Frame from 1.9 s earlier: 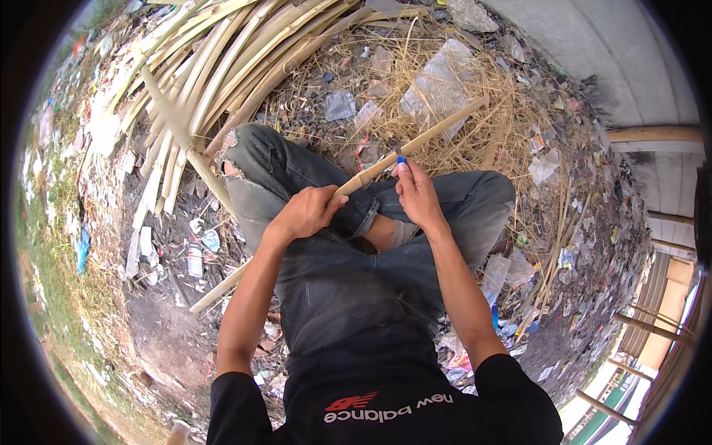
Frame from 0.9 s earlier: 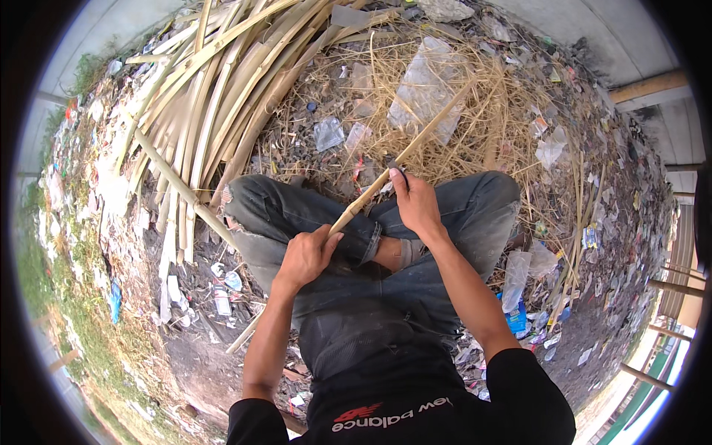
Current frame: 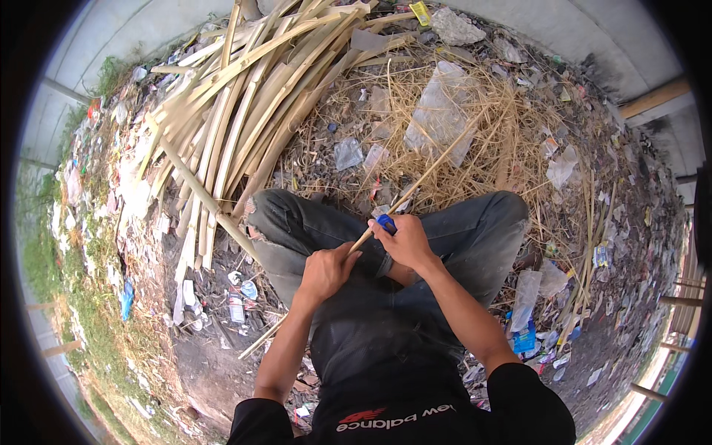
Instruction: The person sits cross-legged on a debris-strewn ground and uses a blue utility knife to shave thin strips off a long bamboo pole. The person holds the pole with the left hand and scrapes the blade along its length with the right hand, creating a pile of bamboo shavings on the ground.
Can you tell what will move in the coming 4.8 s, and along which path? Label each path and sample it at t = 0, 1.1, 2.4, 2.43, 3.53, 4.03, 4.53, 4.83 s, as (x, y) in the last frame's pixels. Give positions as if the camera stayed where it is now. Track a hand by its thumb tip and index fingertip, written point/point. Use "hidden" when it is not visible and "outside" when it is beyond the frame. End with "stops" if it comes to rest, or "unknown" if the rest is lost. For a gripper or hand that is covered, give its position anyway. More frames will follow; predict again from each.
long bamboo strip: (367, 235) (373, 209) (365, 212) (364, 212) (382, 184) (386, 169) (392, 176) (390, 178)
blue utility knife: (386, 224) (384, 219) (524, 135) (521, 137) (455, 148) (431, 184) (408, 199) (435, 170)
left hand: (358, 255)/(353, 246) (355, 241)/(353, 233) (300, 284)/(300, 270) (303, 281)/(302, 267) (355, 245)/(339, 217) (354, 246)/(341, 216) (350, 252)/(335, 224) (341, 259)/(330, 230)
right hand: (369, 225)/(383, 233) (381, 214)/(396, 219) (524, 132)/(511, 151) (517, 134)/(503, 151) (430, 162)/(441, 163) (420, 189)/(428, 184) (407, 191)/(423, 183) (433, 167)/(441, 165)

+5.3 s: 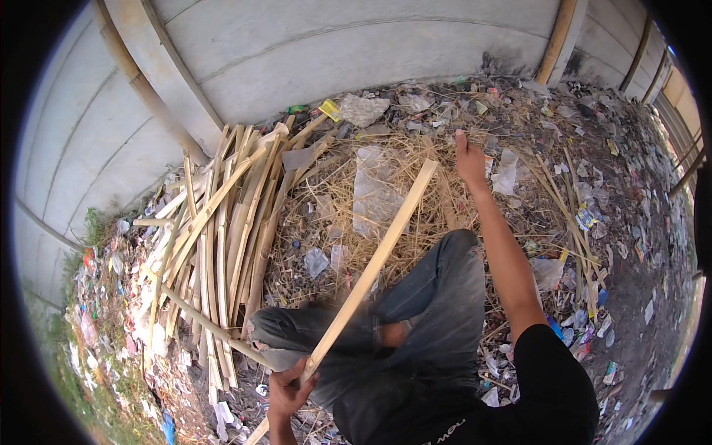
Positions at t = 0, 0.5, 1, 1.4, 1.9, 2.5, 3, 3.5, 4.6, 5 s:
long bamboo strip: (352, 303) (330, 283) (327, 273) (324, 275) (332, 287) (333, 283) (328, 280) (345, 304) (338, 286) (331, 305)
blue utility knife: (461, 136) (394, 191) (340, 293) (352, 248) (387, 216) (357, 262) (358, 237) (453, 146) (354, 294) (389, 207)
left hand: (316, 374)/(306, 355) (313, 355)/(296, 334) (327, 322)/(307, 300) (320, 322)/(307, 300) (323, 349)/(308, 327) (327, 344)/(311, 321) (321, 349)/(307, 328) (312, 388)/(301, 366) (332, 322)/(318, 309) (327, 330)/(315, 315)
right hand: (453, 132)/(453, 158) (387, 195)/(394, 206) (334, 301)/(348, 286) (348, 245)/(367, 242) (380, 222)/(391, 228) (350, 279)/(363, 269) (349, 251)/(369, 247) (447, 145)/(450, 168) (347, 299)/(365, 292) (377, 215)/(392, 226)

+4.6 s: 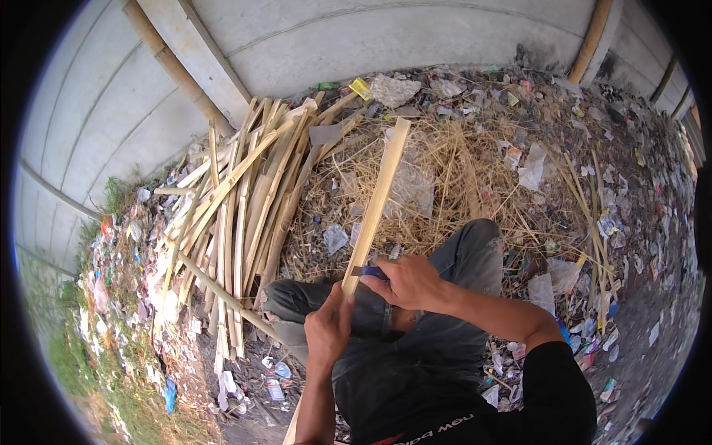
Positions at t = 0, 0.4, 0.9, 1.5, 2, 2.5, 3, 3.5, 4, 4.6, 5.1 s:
long bamboo strip: (357, 261) (348, 281) (353, 281) (367, 255) (379, 255) (357, 253) (364, 278) (344, 295) (354, 255) (351, 264) (340, 275)
blue utility knife: (373, 271) (416, 187) (453, 167) (372, 271) (403, 222) (371, 271) (416, 187) (498, 152) (376, 263) (373, 243) (422, 191)
left hand: (348, 298)/(335, 283) (342, 306)/(331, 289) (335, 327)/(329, 313) (340, 308)/(357, 303) (351, 337)/(355, 319) (349, 310)/(348, 294) (340, 329)/(339, 314) (323, 354)/(321, 349) (348, 295)/(344, 311) (342, 308)/(335, 323) (326, 321)/(328, 339)
right hand: (366, 275)/(384, 271) (404, 194)/(418, 206) (444, 163)/(437, 182) (350, 282)/(355, 281) (376, 233)/(379, 237) (361, 279)/(376, 273) (400, 199)/(413, 209) (491, 148)/(488, 172) (364, 271)/(378, 264) (383, 235)/(399, 236) (419, 194)/(431, 211)

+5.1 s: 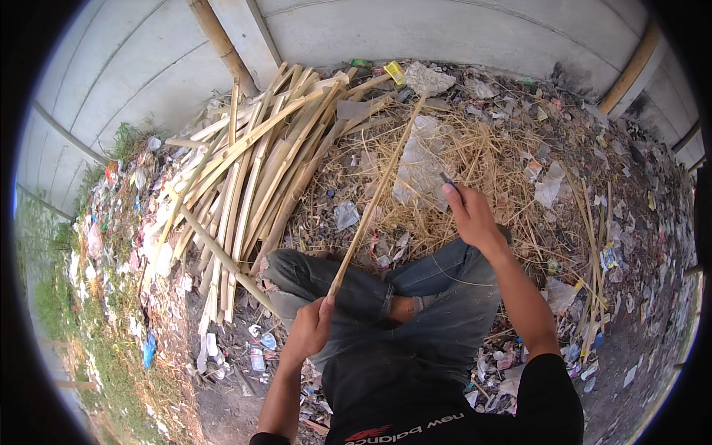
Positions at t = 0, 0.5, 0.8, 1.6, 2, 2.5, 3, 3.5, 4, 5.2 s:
long bamboo strip: (350, 253) (371, 242) (363, 259) (339, 257) (341, 262) (357, 257) (363, 248) (368, 270) (336, 271) (365, 249)
blue utility knife: (449, 184) (373, 261) (411, 201) (434, 259) (467, 202) (420, 214) (378, 252) (454, 176) (526, 159) (366, 270)
left hand: (329, 298)/(327, 317) (349, 287)/(343, 306) (337, 307)/(330, 323) (320, 304)/(312, 321) (322, 310)/(313, 326) (343, 297)/(333, 314) (351, 286)/(338, 299) (343, 313)/(329, 323) (306, 331)/(302, 349) (339, 293)/(347, 324)
right hand: (447, 187)/(453, 205) (366, 271)/(383, 262) (412, 205)/(427, 211) (431, 278)/(448, 264) (472, 214)/(474, 206) (414, 219)/(427, 217) (370, 262)/(387, 261) (435, 184)/(443, 198) (518, 150)/(516, 166) (364, 274)/(376, 263)

